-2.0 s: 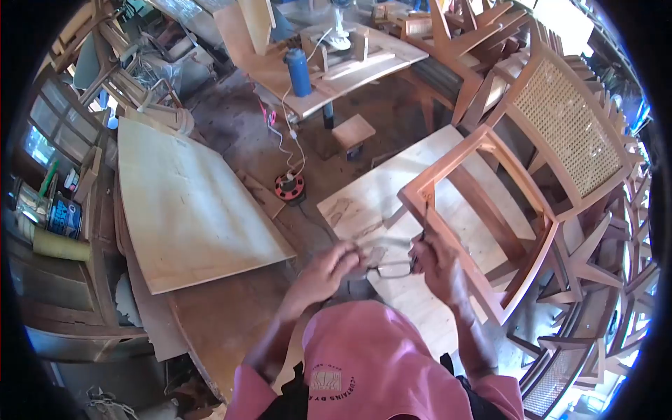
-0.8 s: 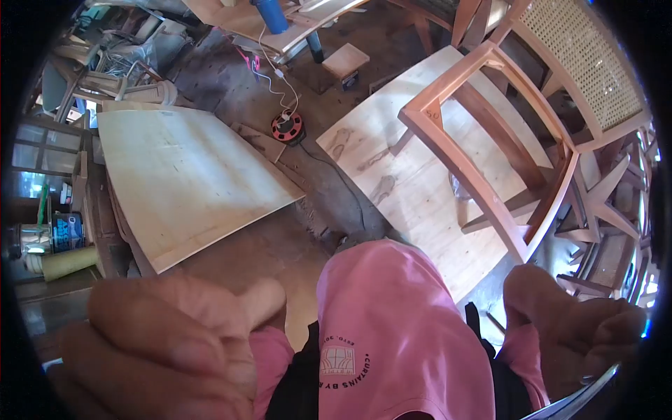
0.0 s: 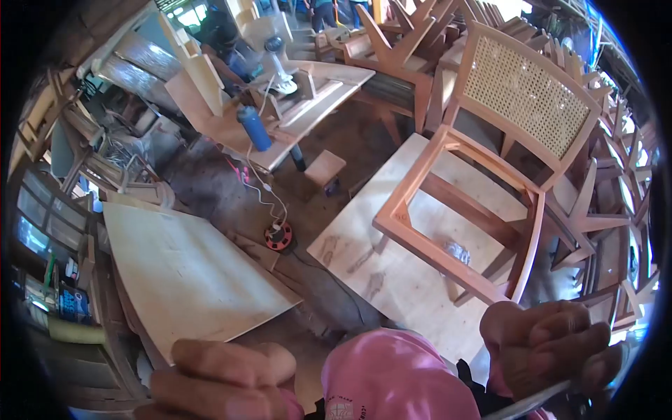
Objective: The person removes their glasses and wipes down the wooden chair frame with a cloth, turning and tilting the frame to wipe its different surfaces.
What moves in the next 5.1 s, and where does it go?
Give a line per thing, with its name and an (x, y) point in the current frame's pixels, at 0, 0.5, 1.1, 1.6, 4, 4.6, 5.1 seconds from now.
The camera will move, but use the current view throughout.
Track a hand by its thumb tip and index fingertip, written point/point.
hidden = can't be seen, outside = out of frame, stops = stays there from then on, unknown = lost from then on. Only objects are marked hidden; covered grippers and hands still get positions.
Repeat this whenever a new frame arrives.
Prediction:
black-framed glasses: (530, 402) outside hidden hidden hidden hidden hidden
right hand: (541, 384)/(587, 374) outside/(587, 383) outside/(583, 382) outside/(580, 380) unknown

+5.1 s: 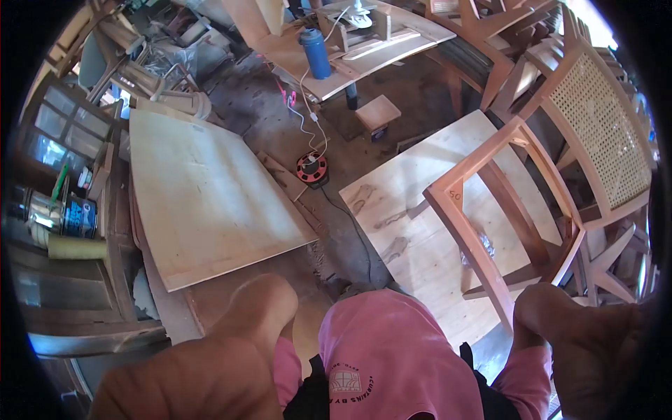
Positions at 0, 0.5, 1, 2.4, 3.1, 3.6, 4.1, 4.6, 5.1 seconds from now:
wooden chair frame with cane back: (510, 208) (510, 208) (510, 208) (510, 208) (510, 208) (510, 208) (516, 211) (508, 200) (503, 192)
right hand: outside/(598, 386) outside/(581, 414) outside/(574, 398) unknown

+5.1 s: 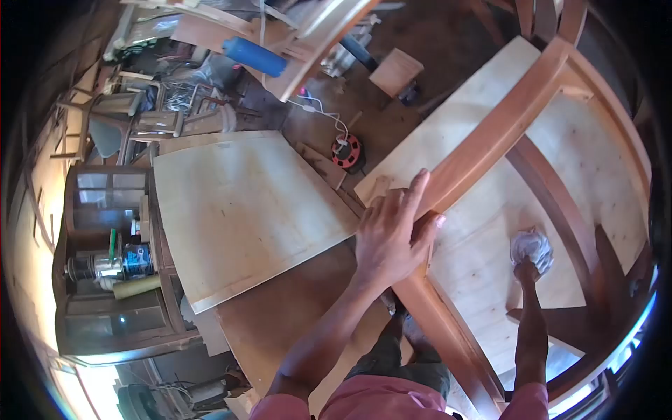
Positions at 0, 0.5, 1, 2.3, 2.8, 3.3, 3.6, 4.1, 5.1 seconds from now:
white cloth: (531, 250) (517, 285) (586, 242) (557, 198) (591, 241) (523, 200) (567, 269) (522, 194) (573, 224)
wooden chair frame with cane back: (551, 199) (499, 396) (437, 369) (612, 328) (637, 269) (599, 145) (575, 150) (575, 160) (644, 241)
left hand: (437, 219)/(423, 173) (431, 214)/(417, 173) (428, 215)/(417, 175) (459, 188)/(432, 159) (479, 179)/(459, 133) (543, 116)/(518, 80) (543, 118)/(522, 85) (545, 119)/(521, 86) (550, 119)/(527, 88)
right hand: (516, 265)/(524, 256) (528, 281)/(534, 281) (567, 255)/(582, 251) (547, 204)/(568, 192) (581, 258)/(595, 241) (547, 172)/(539, 168) (580, 226)/(574, 219) (545, 171)/(543, 165) (567, 248)/(589, 226)

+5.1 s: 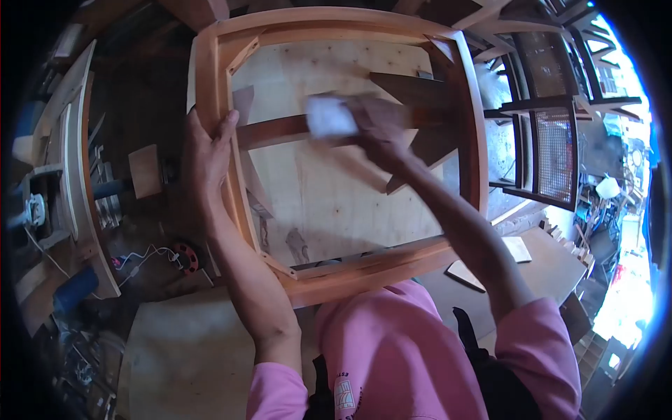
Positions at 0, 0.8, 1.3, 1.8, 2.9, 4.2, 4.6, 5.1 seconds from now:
white cloth: (338, 118) (368, 114) (287, 122) (356, 114) (216, 40) (452, 40) stops
wooden chair frame with cane back: (352, 122) (332, 124) (344, 120) (324, 124) (295, 127) (330, 125) (567, 411) (567, 411)
left hand: (234, 110)/(206, 107) (237, 111)/(202, 109) (234, 109)/(201, 107) (235, 113)/(200, 109) (234, 117)/(198, 108) (231, 114)/(187, 102) unknown
right hand: (351, 136)/(347, 107) (381, 133)/(378, 103) (278, 153)/(268, 115) (347, 143)/(357, 108) (221, 58)/(198, 49) (457, 59)/(457, 40) stops

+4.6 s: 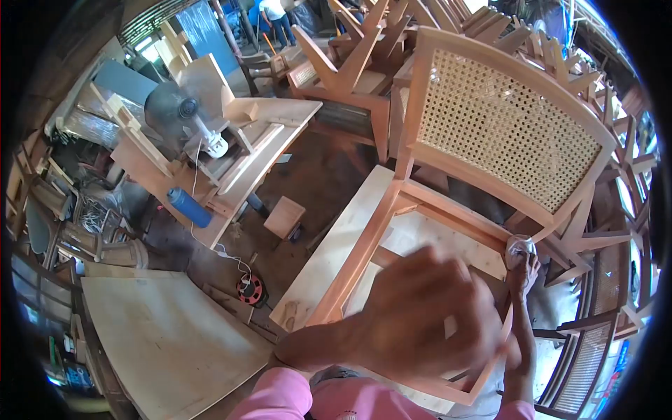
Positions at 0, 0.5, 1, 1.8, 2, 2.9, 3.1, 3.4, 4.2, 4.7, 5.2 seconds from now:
white cloth: (520, 251) (519, 249) (519, 251) (519, 250) (520, 249) (521, 248) (508, 241) (421, 198) (514, 244) (519, 256) (496, 336)
wooden chair frame with cane back: (436, 247) (436, 247) (436, 247) (436, 247) (436, 247) (440, 284) (439, 283) (429, 277) (427, 274) (434, 275) (440, 286)
right hand: (518, 264)/(524, 252) (517, 264)/(525, 251) (517, 262)/(526, 249) (518, 263)/(526, 250) (518, 262)/(527, 249) (513, 258)/(522, 243) (498, 243)/(503, 228) (412, 207)/(408, 195) (512, 255)/(515, 245) (524, 267)/(525, 255) (491, 356)/(498, 344)

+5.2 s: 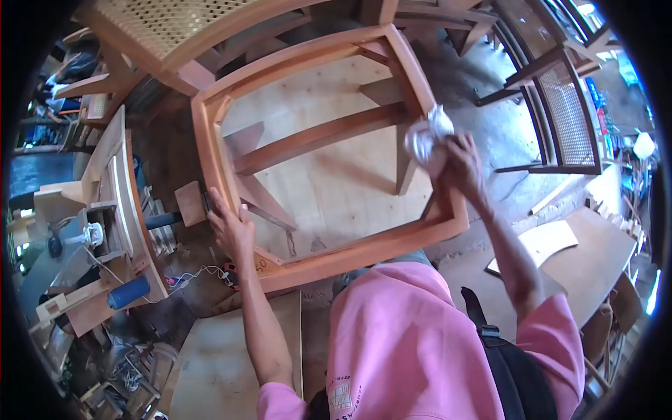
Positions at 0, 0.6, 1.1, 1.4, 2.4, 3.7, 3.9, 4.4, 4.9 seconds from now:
white cloth: (428, 139) (499, 207) (392, 238) (284, 267) (332, 257) (386, 26) (404, 52) (466, 262) (382, 290)
wooden chair frame with cane back: (320, 136) (333, 136) (313, 156) (293, 174) (316, 177) (317, 137) (311, 147) (299, 179) (281, 232)
left hand: (243, 209)/(211, 189) (241, 205)/(210, 188) (231, 214)/(210, 202) (233, 247)/(240, 235) (228, 247)/(234, 235) (226, 250)/(231, 246) (227, 252)/(232, 246) (227, 245)/(236, 237) (249, 308)/(236, 293)
right hand: (444, 163)/(438, 146) (509, 227)/(508, 216) (390, 262)/(375, 245) (295, 286)/(271, 275) (325, 273)/(316, 261) (380, 45)/(390, 31) (403, 82)/(399, 66) (465, 260)/(469, 244) (414, 306)/(408, 302)

